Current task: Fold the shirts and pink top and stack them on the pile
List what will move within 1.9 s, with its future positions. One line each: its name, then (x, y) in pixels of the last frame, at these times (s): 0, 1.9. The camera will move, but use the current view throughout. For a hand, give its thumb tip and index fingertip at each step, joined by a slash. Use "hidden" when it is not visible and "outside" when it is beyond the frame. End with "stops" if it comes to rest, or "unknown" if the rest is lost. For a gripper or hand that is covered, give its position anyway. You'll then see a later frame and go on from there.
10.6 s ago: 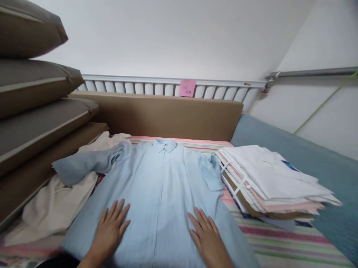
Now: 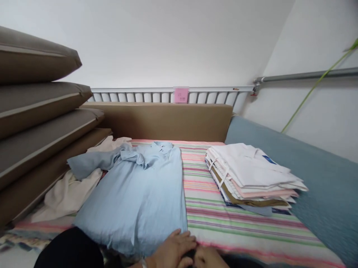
light blue button-up shirt: (144, 195) (148, 188)
left hand: (193, 267)/(199, 242) (122, 144)/(122, 146)
right hand: (188, 253)/(189, 261) (174, 189)/(178, 181)

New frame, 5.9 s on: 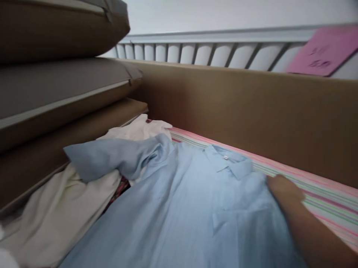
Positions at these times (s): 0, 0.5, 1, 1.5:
light blue button-up shirt: (190, 212) (190, 212) (190, 212) (162, 227)

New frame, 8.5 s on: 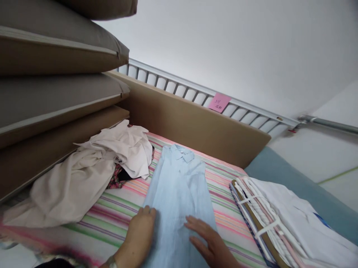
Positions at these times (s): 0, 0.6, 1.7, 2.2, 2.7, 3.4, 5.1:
light blue button-up shirt: (179, 205) (179, 205) (178, 243) outside (198, 252) (185, 215) (185, 215)
left hand: (147, 221)/(156, 215) (154, 253)/(157, 234) outside outside outside outside/(174, 257) (140, 259)/(159, 243)
right hand: (190, 246)/(183, 227) outside unknown

